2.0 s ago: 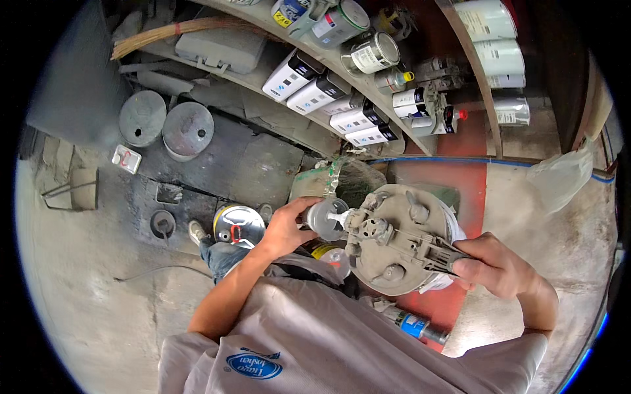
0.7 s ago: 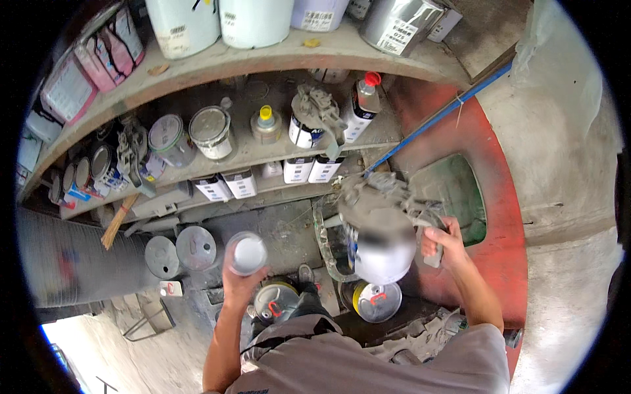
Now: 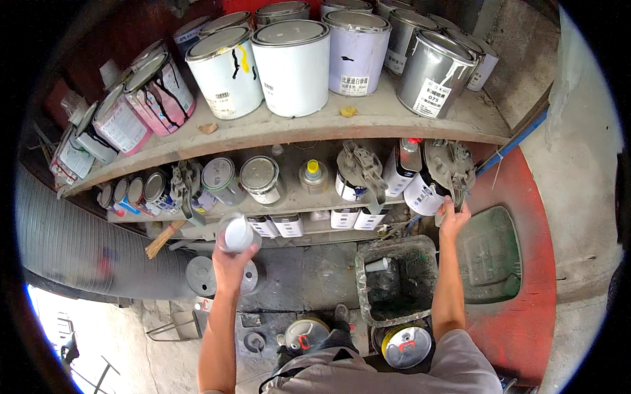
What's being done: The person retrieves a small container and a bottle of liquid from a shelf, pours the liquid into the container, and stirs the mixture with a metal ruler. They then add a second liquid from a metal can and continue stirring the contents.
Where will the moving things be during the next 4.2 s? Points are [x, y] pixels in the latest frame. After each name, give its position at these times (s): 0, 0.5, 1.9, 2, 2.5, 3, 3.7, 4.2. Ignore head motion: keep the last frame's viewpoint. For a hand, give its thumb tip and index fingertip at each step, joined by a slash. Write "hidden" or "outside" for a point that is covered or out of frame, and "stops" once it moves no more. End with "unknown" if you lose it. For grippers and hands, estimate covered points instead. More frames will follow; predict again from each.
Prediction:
small clear plastic cup: [237, 234] [249, 170] [258, 167] stops
rectangular black-and-white metal can: [401, 168] [401, 168] [284, 331] [273, 334] [262, 325] [261, 324] [239, 346] [251, 359]
red plastic cap: [413, 142] [413, 142] [259, 327] [250, 329] [247, 315] [245, 302] [238, 308] [255, 326]
left hand: [253, 247]/[236, 229] [260, 179]/[236, 173] [248, 348]/[246, 331] [237, 353]/[229, 334] [228, 333]/[220, 329] [224, 341]/[195, 316] [218, 343]/[209, 332] [227, 358]/[218, 348]
right hand: [449, 195]/[448, 200] [448, 205]/[463, 203] [292, 346]/[286, 314] [283, 352]/[274, 319] [266, 345]/[257, 317] [257, 346]/[257, 317] [238, 360]/[213, 324] [215, 361]/[207, 359]

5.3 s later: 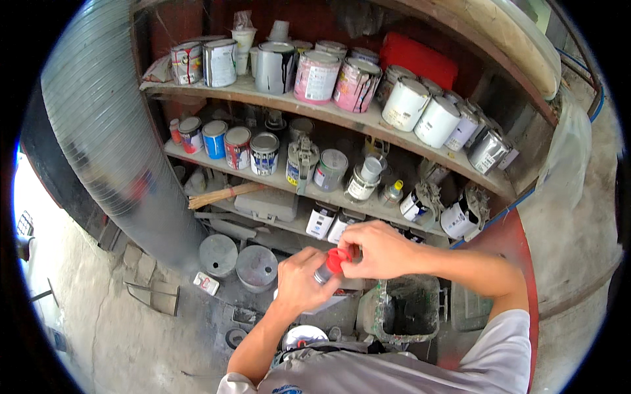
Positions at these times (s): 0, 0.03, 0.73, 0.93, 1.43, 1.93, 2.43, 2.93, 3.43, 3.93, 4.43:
rectangular black-and-white metal can: [320, 289] [318, 289] [338, 304] [338, 293] [353, 280] [357, 280] [394, 238] [417, 185] [407, 170] [405, 165] [404, 164]
red plastic cap: [338, 260] [337, 259] [336, 271] [329, 260] [333, 271] [306, 255] [268, 276] [270, 295] [266, 305] stops
left hand: [335, 273]/[329, 257] [334, 272]/[329, 256] [338, 289]/[339, 278] [337, 275]/[334, 265] [333, 283]/[337, 265] [305, 248]/[302, 257] [274, 282]/[270, 279] [268, 298]/[266, 301] [260, 304]/[262, 307] stops
right hand: [347, 267]/[349, 254] [345, 265]/[349, 253] [354, 274]/[335, 253] [362, 304]/[352, 257] [353, 300]/[359, 267] [362, 296]/[369, 267] [395, 251]/[408, 226] [413, 189]/[428, 169] [405, 179]/[417, 160] [408, 177]/[416, 157] [408, 177]/[415, 154]

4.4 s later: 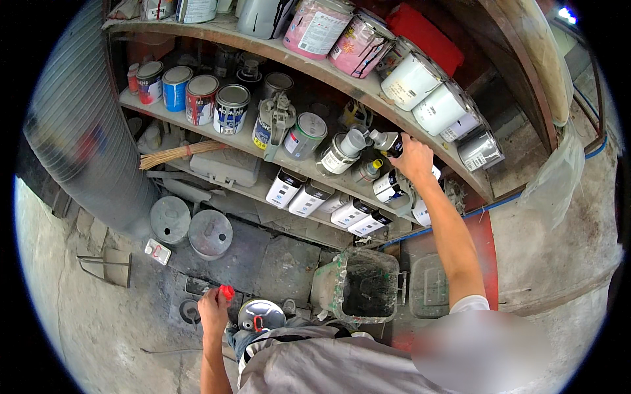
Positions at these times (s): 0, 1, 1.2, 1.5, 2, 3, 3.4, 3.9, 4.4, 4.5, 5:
rectangular black-and-white metal can: [390, 145] [391, 145] [391, 145] [393, 149] [392, 147] [394, 158] [384, 206] [315, 272] [308, 277] [306, 277] [303, 285]
red plastic cap: [227, 292] [227, 292] [226, 292] [225, 293] [224, 296] [222, 296] [229, 282] [283, 253] [273, 260] [271, 261] [275, 274]
left hand: [221, 292]/[221, 294] [221, 292]/[222, 294] [220, 293]/[222, 295] [220, 293]/[221, 295] [219, 295]/[222, 300] [218, 294]/[221, 299] [231, 280]/[228, 281] [280, 256]/[279, 248] [272, 261]/[268, 255] [269, 260]/[266, 256] [267, 271]/[275, 266]
right hand: [393, 159]/[405, 137] [394, 160]/[405, 137] [393, 159]/[405, 137] [392, 160]/[408, 139] [392, 159]/[408, 139] [392, 164]/[409, 146] [381, 212]/[401, 197] [320, 290]/[331, 262] [312, 293]/[322, 267] [309, 293]/[319, 265] [309, 304]/[312, 271]

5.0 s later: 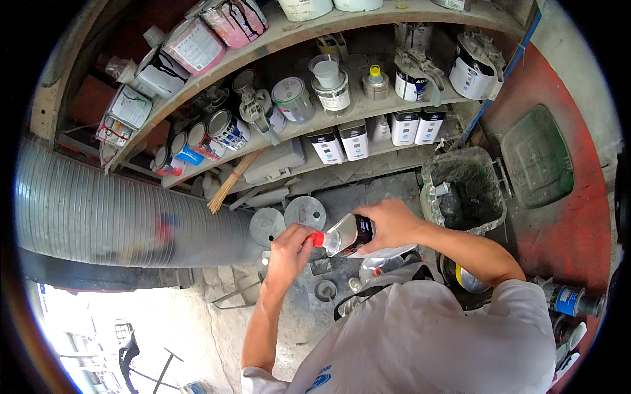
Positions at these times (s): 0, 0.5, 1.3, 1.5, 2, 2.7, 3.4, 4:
rectangular black-and-white metal can: [350, 235] [348, 227] [345, 243] [345, 242] [380, 253] [474, 94] [452, 63] [450, 70]
red plastic cap: [317, 238] [315, 229] [312, 247] [312, 249] [350, 263] [475, 61] [453, 39] [450, 41]
left hand: [309, 239]/[312, 231] [303, 225]/[304, 238] [311, 254]/[309, 249] [308, 256]/[306, 250] [323, 275]/[332, 271] [345, 175]/[335, 151] [333, 85]/[301, 85] [345, 99]/[321, 80]
right hand: [363, 252]/[357, 217] [360, 242]/[355, 212] [361, 254]/[348, 228] [361, 254]/[348, 225] [387, 261]/[360, 240] [468, 104]/[483, 98] [441, 72]/[459, 69] [476, 157]/[488, 151]

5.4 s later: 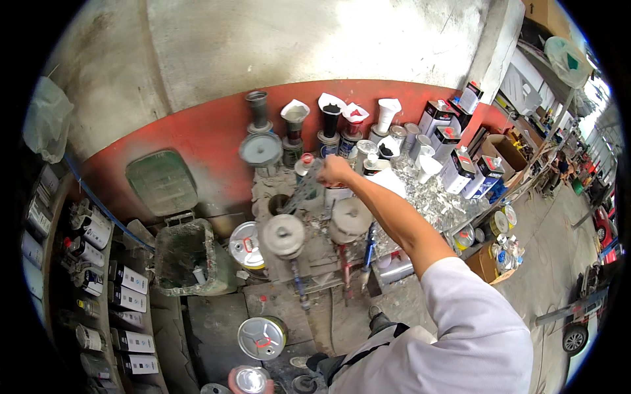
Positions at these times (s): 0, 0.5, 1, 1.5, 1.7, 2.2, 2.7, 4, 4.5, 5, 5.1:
small clear plastic cup: [251, 379] [385, 270] [436, 209] [443, 190] [445, 187] [432, 181] [432, 182] [429, 180] stops
slotted metal ruler: [304, 187] [407, 132] [463, 160] [471, 136] [466, 135] [452, 144] [452, 137] [455, 136] [451, 142] stops
left hand: [269, 378]/[237, 372] [373, 295]/[330, 289] [436, 232]/[413, 209] [447, 205]/[427, 188] [448, 201]/[428, 185] [438, 196]/[420, 179] [436, 195]/[420, 178] [435, 192]/[417, 176] stops
right hand: [316, 180]/[325, 177] [449, 164]/[439, 159] [466, 181]/[462, 179] [467, 150]/[465, 147] [460, 156]/[457, 155] [445, 167]/[445, 168] [443, 158]/[441, 157] [445, 157]/[443, 155] [443, 163]/[441, 162] stops

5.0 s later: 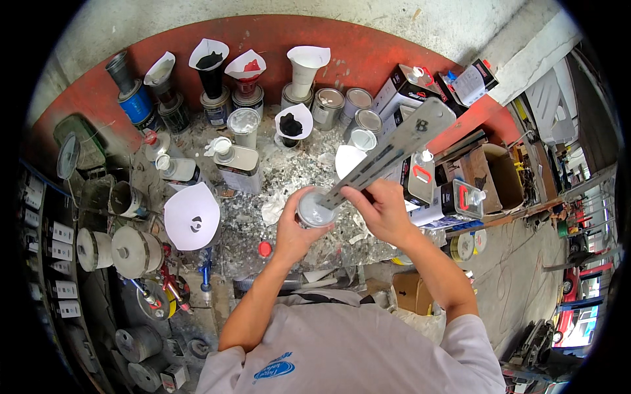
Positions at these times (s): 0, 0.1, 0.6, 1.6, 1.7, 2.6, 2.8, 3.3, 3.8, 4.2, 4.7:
slotted metal ruler: [388, 155] [388, 160] [393, 149] [392, 156] [397, 153] [405, 144] [392, 157] [398, 150] [412, 146] [392, 159] [401, 154]
right hand: [344, 193]/[346, 188] [342, 201]/[344, 195] [349, 189]/[351, 183] [343, 200]/[344, 193] [346, 196]/[347, 189] [355, 184]/[357, 178] [348, 196]/[350, 192] [352, 189]/[355, 184] [358, 185]/[359, 179] [345, 200]/[347, 194] [354, 192]/[355, 187]

